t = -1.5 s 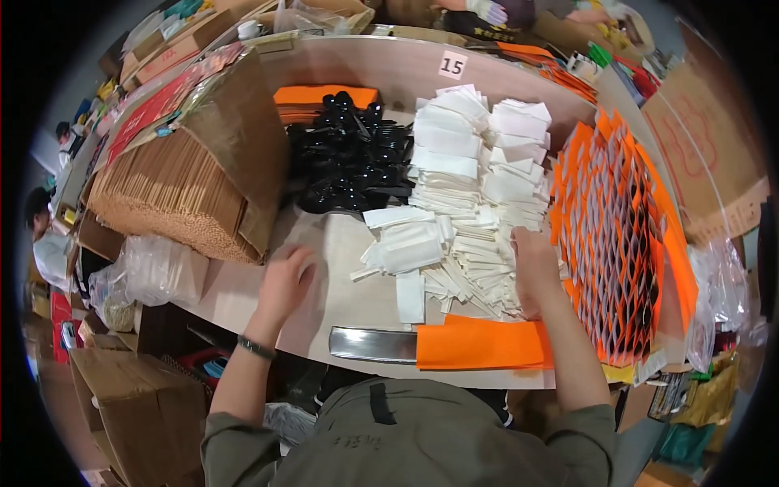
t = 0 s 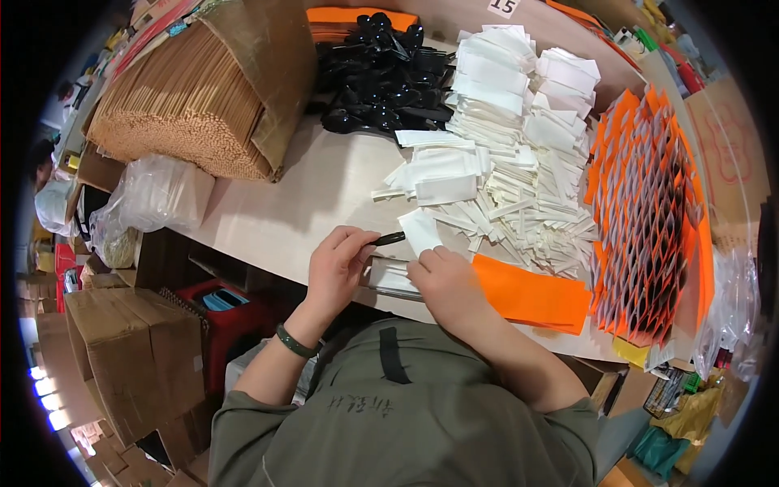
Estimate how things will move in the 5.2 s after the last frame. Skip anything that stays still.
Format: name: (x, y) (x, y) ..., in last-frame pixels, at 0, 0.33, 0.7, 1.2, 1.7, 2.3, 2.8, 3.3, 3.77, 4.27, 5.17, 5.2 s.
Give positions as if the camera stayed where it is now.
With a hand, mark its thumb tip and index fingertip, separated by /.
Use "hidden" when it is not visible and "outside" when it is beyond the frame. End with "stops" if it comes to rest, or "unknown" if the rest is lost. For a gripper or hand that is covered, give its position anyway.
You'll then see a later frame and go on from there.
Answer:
metal loading scoop: (394, 278) (394, 278) (394, 278) (394, 278) (394, 278) (394, 278) (394, 278) (420, 260) (421, 281) (436, 187) (414, 204) (405, 205)
orange paper sleeve: (517, 296) (524, 292) (529, 292) (534, 291) (528, 295) (540, 292) (518, 294) (490, 301) (486, 302) (700, 256) hidden hidden
black plastic spoon: (381, 240) (376, 265) (389, 266) (389, 266) (389, 266) (389, 266) (389, 266) (409, 261) hidden hidden hidden hidden
pair of wooden chopsticks: hidden hidden hidden hidden hidden hidden (394, 260) (408, 242) hidden hidden hidden hidden
white folded napkin: (393, 275) (412, 269) (412, 269) (412, 269) (412, 269) (412, 269) (412, 269) hidden hidden hidden hidden hidden
left hand: (368, 248)/(374, 238) (394, 275)/(398, 266) (195, 57)/(187, 60) (231, 44)/(213, 38) (201, 66)/(187, 74) (145, 110)/(147, 101) (333, 251)/(330, 247) (405, 242)/(380, 216) (398, 273)/(405, 240) (370, 218)/(364, 195) (375, 254)/(357, 242) (371, 256)/(352, 245)
right hand: (410, 286)/(415, 279) (447, 281)/(445, 270) (439, 297)/(430, 281) (444, 299)/(434, 281) (442, 302)/(433, 281) (468, 304)/(451, 282) (449, 300)/(435, 280) (433, 301)/(445, 281) (422, 299)/(428, 285) (665, 174)/(671, 181) stops

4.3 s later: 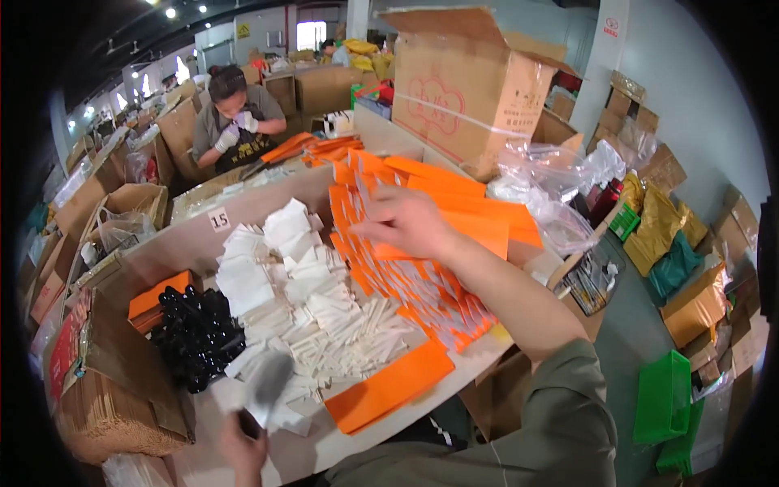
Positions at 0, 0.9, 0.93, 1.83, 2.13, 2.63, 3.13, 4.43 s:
metal loading scoop: (265, 390) (270, 406) (267, 410) (265, 420) (331, 412) (310, 385) (307, 447) (289, 448)
orange paper sleeve: (389, 387) (389, 387) (389, 387) (389, 387) (389, 387) (398, 395) (384, 399) (372, 402)
left hand: (257, 431)/(242, 421) (282, 449)/(267, 450) (281, 452)/(266, 453) (286, 452)/(280, 456) (345, 456)/(337, 441) (320, 427)/(302, 424) (315, 468)/(294, 435) (212, 390)/(212, 383)
right hand: (359, 242)/(372, 235) (428, 194)/(436, 196) (424, 191)/(432, 193) (442, 191)/(445, 189) (381, 380)/(371, 359) (348, 427)/(366, 422) (333, 434)/(340, 432) (307, 419)/(307, 415)

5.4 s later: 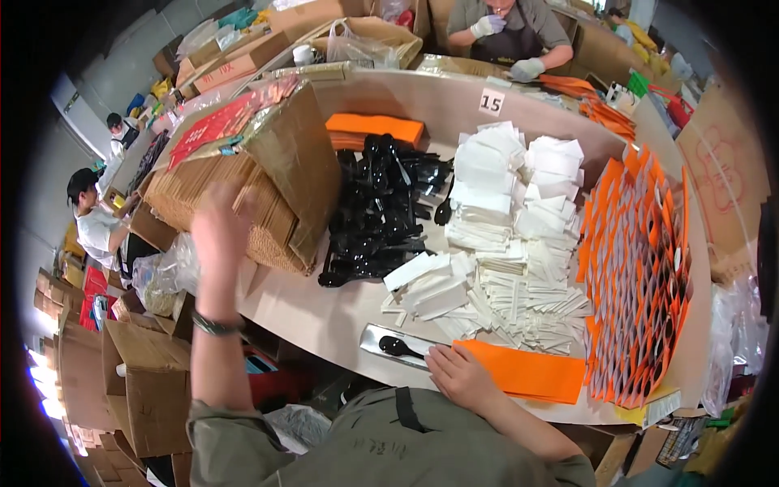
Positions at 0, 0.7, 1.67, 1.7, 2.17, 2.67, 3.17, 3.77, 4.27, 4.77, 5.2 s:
metal loading scoop: (399, 346) (399, 346) (464, 378) (466, 379) (497, 392) (423, 359) (413, 357) (393, 349) stops
orange paper sleeve: (517, 371) (513, 364) (514, 388) (520, 388) hidden hidden hidden hidden hidden hidden hidden
orange paper sleeve: hidden hidden hidden hidden (531, 364) (524, 366) (511, 362) (506, 365) (506, 365) (508, 369) (507, 362)
left hand: (246, 191)/(240, 184) (287, 313)/(290, 312) (384, 353)/(391, 335) (384, 348)/(389, 336) (451, 416)/(468, 385) (394, 382)/(396, 344) (415, 379)/(424, 333) (431, 312)/(435, 297) (376, 280)/(379, 270) (368, 269)/(372, 265) (366, 347)/(376, 338)
right hand: (435, 375)/(431, 358) (444, 378)/(432, 364) (413, 377)/(415, 366) (412, 376)/(414, 366) (492, 386)/(496, 367) (458, 358)/(469, 361) (440, 354)/(450, 351) (517, 294)/(520, 289) (455, 297)/(458, 293) (412, 354)/(416, 352) (439, 373)/(442, 354)

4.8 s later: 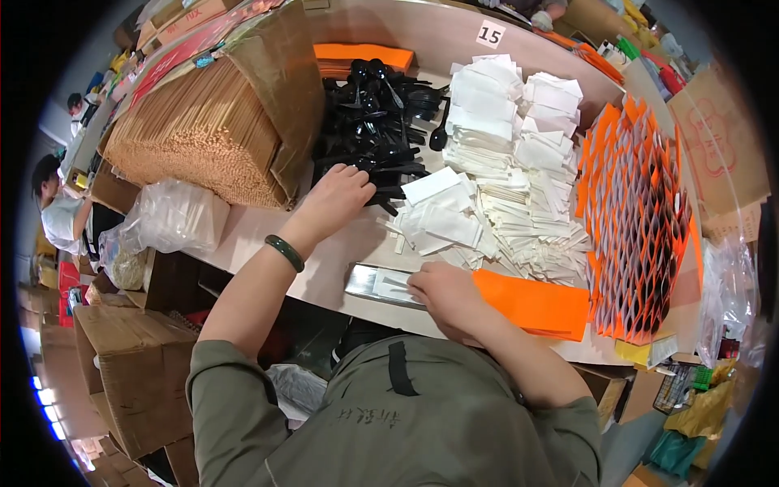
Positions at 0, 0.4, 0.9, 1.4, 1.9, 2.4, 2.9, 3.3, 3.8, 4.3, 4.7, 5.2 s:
metal loading scoop: (388, 286) (388, 286) (388, 286) (388, 286) (388, 286) (388, 286) (428, 232) (505, 315) (430, 297) (410, 283) stops
orange paper sleeve: (517, 306) (514, 299) (513, 309) (516, 302) (506, 313) (507, 320) (692, 252) hidden hidden hidden hidden hidden
orange paper sleeve: hidden hidden hidden hidden hidden hidden (556, 309) (548, 307) (529, 306) (516, 303) stops
pair of wooden chopsticks: hidden hidden hidden (181, 122) (384, 280) hidden hidden hidden hidden hidden hidden hidden
left hand: (360, 200)/(364, 195) (363, 287)/(374, 276) (202, 122)/(198, 120) (159, 166)/(163, 165) (335, 267)/(335, 265) (438, 293)/(440, 276) (395, 279)/(389, 258) (453, 349)/(457, 321) (399, 326)/(413, 276) (330, 260)/(331, 238) (362, 207)/(368, 200) (386, 238)/(394, 229)
right hand: (414, 293)/(418, 290) (445, 312)/(448, 290) (426, 318)/(416, 302) (431, 311)/(422, 293) (437, 320)/(426, 299) (442, 321)/(446, 291) (647, 218)/(647, 204) (468, 312)/(479, 295) (439, 299)/(444, 301) (543, 231)/(545, 224) (453, 235)/(454, 232) (410, 296)/(415, 290)

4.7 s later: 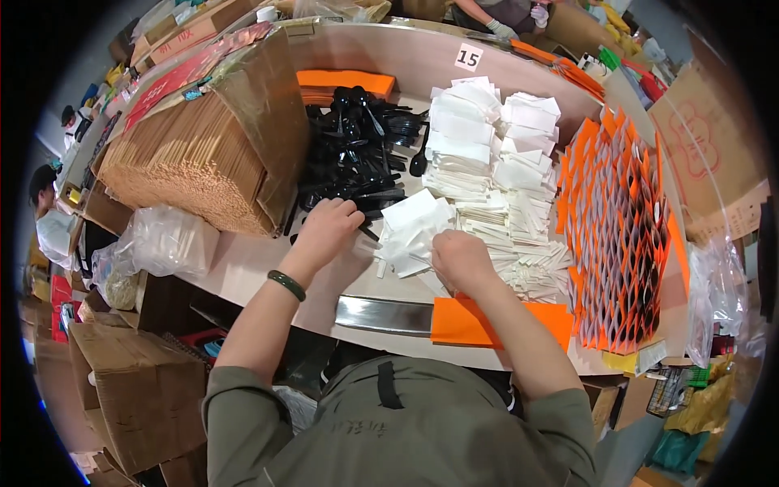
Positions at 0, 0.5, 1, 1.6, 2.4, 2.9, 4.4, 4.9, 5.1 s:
metal loading scoop: (385, 317) (385, 317) (385, 317) (385, 317) (385, 317) (413, 306) (380, 313) stops
orange paper sleeve: (502, 324) (501, 321) (509, 330) (514, 328) (498, 334) (614, 343) hidden hidden hidden
black plastic spoon: hidden (383, 255) (386, 303) (386, 303) (405, 305) hidden hidden hidden hidden
white folded napkin: hidden (382, 312) (410, 303) (410, 303) hidden hidden hidden hidden hidden
white folded napkin: hidden hidden hidden hidden hidden hidden hidden (431, 251) (411, 282)
left hand: (348, 231)/(354, 224) (372, 262)/(379, 253) (347, 244)/(351, 237) (182, 155)/(182, 143) (402, 299)/(397, 280) (375, 282)/(383, 274) (353, 288)/(353, 264) (345, 245)/(344, 234) (345, 242)/(341, 233)
right hand: (437, 257)/(439, 254) (396, 317)/(401, 311) (430, 336)/(418, 320) (439, 335)/(427, 319) (430, 335)/(438, 314) (448, 327)/(463, 322) (456, 244)/(462, 245) (443, 258)/(446, 255) (417, 292)/(420, 287)

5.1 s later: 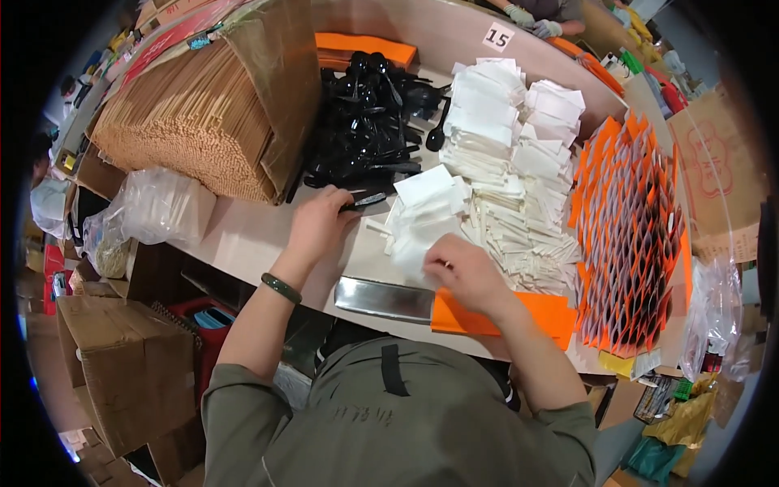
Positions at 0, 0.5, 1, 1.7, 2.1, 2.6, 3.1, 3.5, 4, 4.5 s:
metal loading scoop: (385, 300) (385, 300) (385, 300) (385, 300) (385, 300) (400, 290) (403, 182) (478, 318) (424, 293) (382, 296)
orange paper sleeve: (503, 317) (500, 314) (506, 312) (506, 311) (490, 323) (489, 331) (700, 212) hidden hidden hidden
orange paper sleeve: hidden hidden hidden hidden hidden hidden (516, 315) (519, 314) (516, 317) (487, 319)
black plastic spoon: (358, 203) (366, 207) (375, 288) (382, 292) (382, 292) hidden hidden hidden hidden hidden
pair of wooden chopsticks: hidden hidden hidden (178, 126) (389, 285) hidden hidden hidden hidden hidden
white folded napkin: (417, 262) (373, 283) (393, 287) (393, 287) hidden hidden hidden hidden hidden hidden
left hand: (353, 215)/(349, 205) (361, 216)/(358, 205) (369, 261)/(369, 253) (178, 180)/(186, 169) (356, 281)/(353, 272) (397, 313)/(396, 264) (385, 241)/(379, 212) (440, 354)/(454, 321) (390, 319)/(393, 277) (354, 283)/(341, 248)
right hand: (427, 274)/(431, 269) (389, 288)/(391, 273) (423, 322)/(414, 304) (434, 319)/(423, 300) (424, 329)/(418, 307) (420, 323)/(419, 302) (690, 155)/(690, 156) (470, 326)/(472, 306) (457, 295)/(462, 300) (686, 191)/(682, 197)

